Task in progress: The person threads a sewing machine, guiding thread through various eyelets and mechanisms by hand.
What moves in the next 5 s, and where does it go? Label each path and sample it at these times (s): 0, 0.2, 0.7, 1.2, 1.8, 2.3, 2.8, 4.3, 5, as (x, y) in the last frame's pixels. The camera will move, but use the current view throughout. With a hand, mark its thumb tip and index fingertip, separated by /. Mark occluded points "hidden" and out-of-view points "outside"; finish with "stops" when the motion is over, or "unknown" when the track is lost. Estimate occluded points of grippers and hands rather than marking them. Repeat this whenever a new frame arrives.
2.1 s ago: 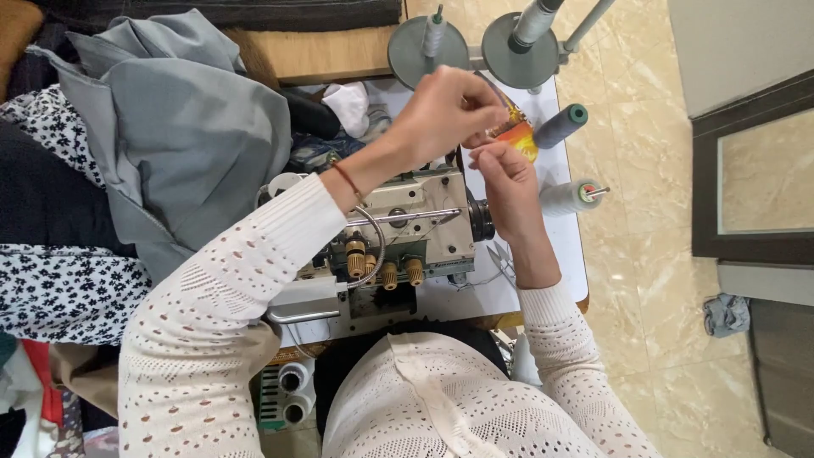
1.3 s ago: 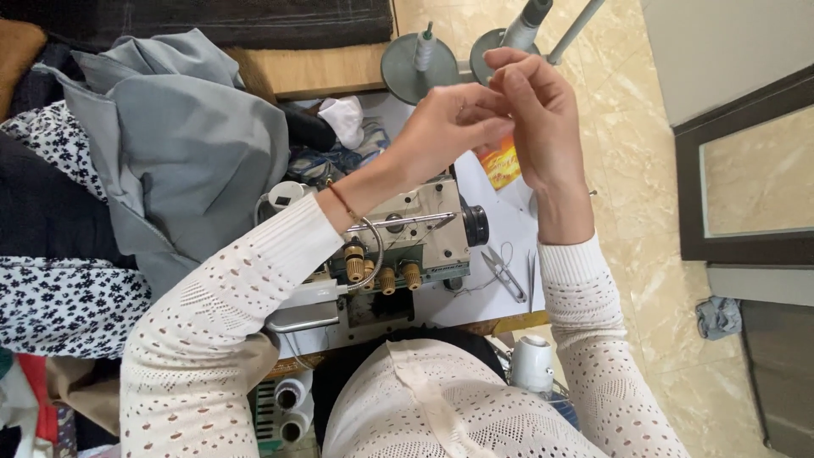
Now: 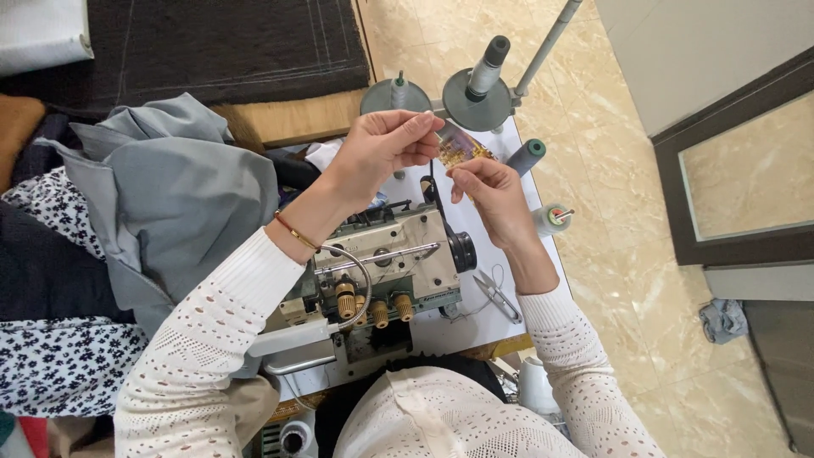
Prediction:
thin grey sewing thread: (445, 150) (453, 143) (432, 176) (414, 219) (416, 245) (420, 236) (414, 239) (396, 235) (400, 233)
left hand: (432, 117)/(442, 124) (421, 116)/(431, 126) (400, 194)/(387, 192) (396, 245)/(391, 252) (414, 238)/(415, 246) (408, 245)/(410, 248) (410, 248)/(409, 251) (389, 241)/(393, 237) (389, 236)/(392, 237)
right hand: (456, 173)/(449, 167) (472, 158)/(469, 155) (454, 169)/(458, 167) (425, 204)/(427, 198) (413, 255)/(416, 255) (427, 234)/(426, 228) (418, 247)/(412, 229) (401, 233)/(398, 233) (400, 235)/(397, 235)

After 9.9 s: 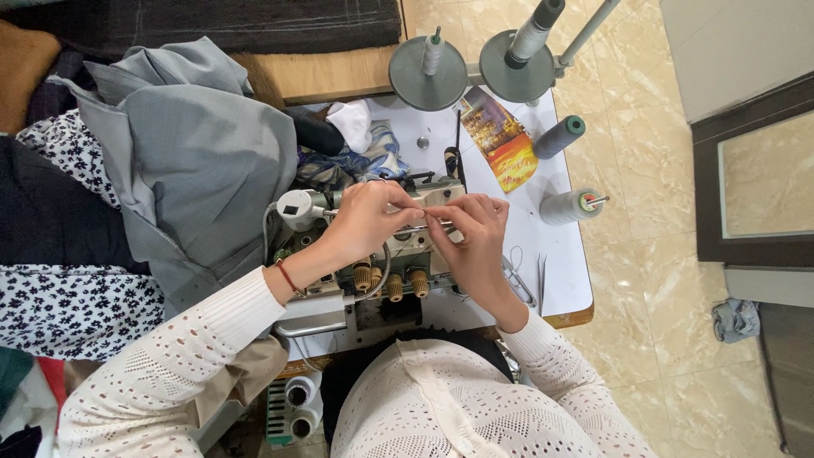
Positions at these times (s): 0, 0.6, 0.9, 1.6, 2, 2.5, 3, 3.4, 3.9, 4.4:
thin grey sewing thread: (425, 212) (429, 208) (426, 211) (426, 209) (426, 211) (431, 208) (429, 210) (453, 200) (471, 185) (637, 195)
left hand: (417, 215)/(419, 216) (420, 213)/(420, 214) (419, 213)/(421, 213) (417, 213)/(420, 212) (416, 211)/(421, 210) (411, 216)/(412, 218) (400, 213)/(399, 223) (402, 210)/(403, 215) (403, 190)/(402, 179) (444, 193)/(447, 191)
right hand: (429, 215)/(427, 210) (455, 208)/(446, 195) (434, 218)/(429, 210) (441, 213)/(435, 198) (433, 213)/(430, 209) (450, 205)/(448, 202) (449, 208)/(447, 207) (500, 186)/(503, 171) (531, 187)/(535, 173) (672, 195)/(638, 191)

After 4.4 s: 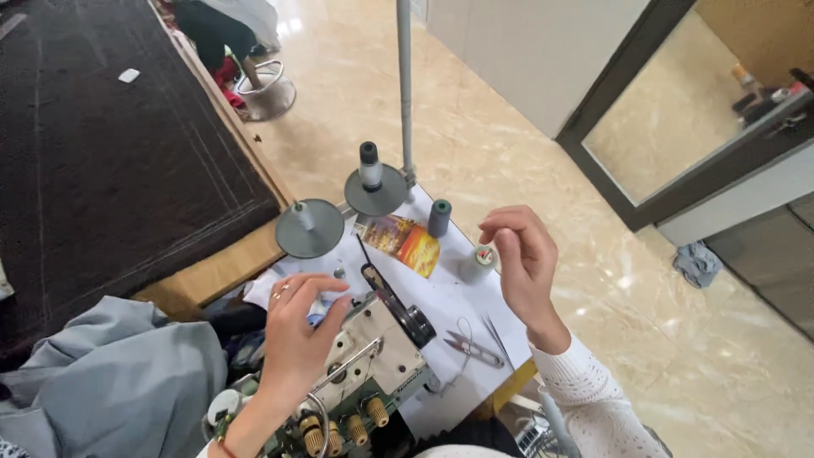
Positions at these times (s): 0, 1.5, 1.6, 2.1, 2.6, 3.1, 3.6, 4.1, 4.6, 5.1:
thin grey sewing thread: (483, 234) (392, 244) (386, 240) (372, 238) (390, 268) (391, 267) (378, 282) (403, 307) (375, 282) (374, 281)
left hand: (343, 297)/(347, 293) (391, 222)/(393, 216) (382, 220)/(384, 214) (340, 217)/(342, 216) (364, 290)/(345, 305) (370, 281)/(373, 276) (370, 281)/(374, 278) (411, 281)/(426, 276) (369, 275)/(378, 282) (373, 286)/(379, 282)
right hand: (505, 224)/(483, 230) (384, 266)/(386, 258) (388, 260)/(389, 259) (399, 264)/(398, 255) (406, 255)/(408, 249) (401, 262)/(402, 255) (371, 293)/(367, 285) (377, 299)/(388, 301) (371, 289)/(371, 284) (372, 283)/(371, 278)

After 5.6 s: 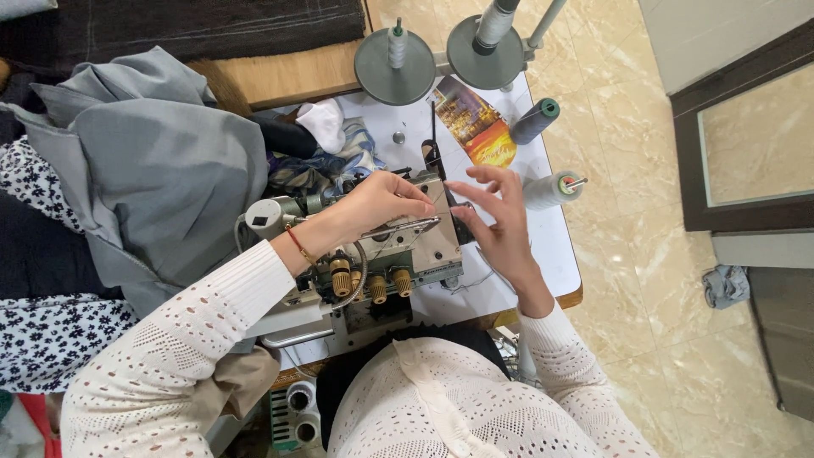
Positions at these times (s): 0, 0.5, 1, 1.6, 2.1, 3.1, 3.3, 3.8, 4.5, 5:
right hand: (452, 205)/(448, 182) (439, 203)/(437, 206) (445, 197)/(442, 190) (444, 200)/(450, 201) (446, 200)/(447, 202) (452, 193)/(446, 203) (469, 184)/(451, 195) (464, 201)/(445, 212) (450, 201)/(447, 207) (448, 200)/(451, 206)

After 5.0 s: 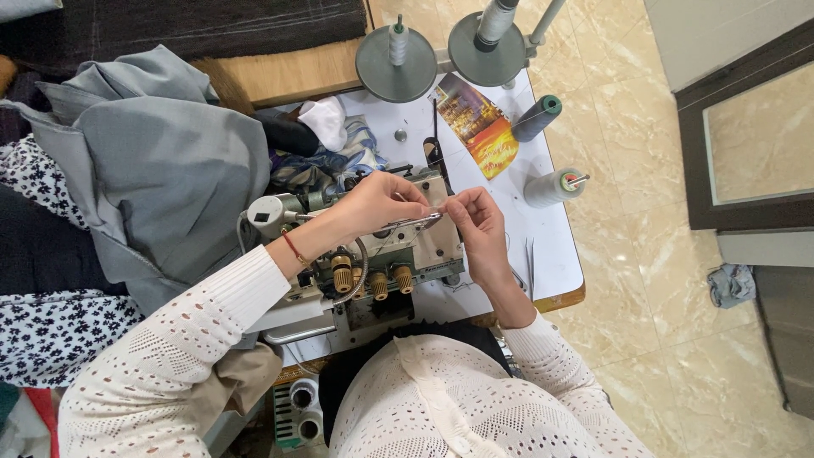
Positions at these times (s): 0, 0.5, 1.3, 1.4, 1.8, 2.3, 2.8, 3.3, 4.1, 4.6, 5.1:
left hand: (425, 215)/(428, 211) (439, 212)/(448, 198) (428, 215)/(432, 212) stops
right hand: (449, 199)/(453, 204) (448, 200)/(452, 203) (445, 197)/(450, 202) (445, 196)/(450, 200) (448, 200)/(451, 204) (438, 211)/(431, 194) (444, 209)/(445, 205) (461, 197)/(452, 175) (464, 201)/(454, 189) (450, 204)/(449, 203) (454, 197)/(453, 199)

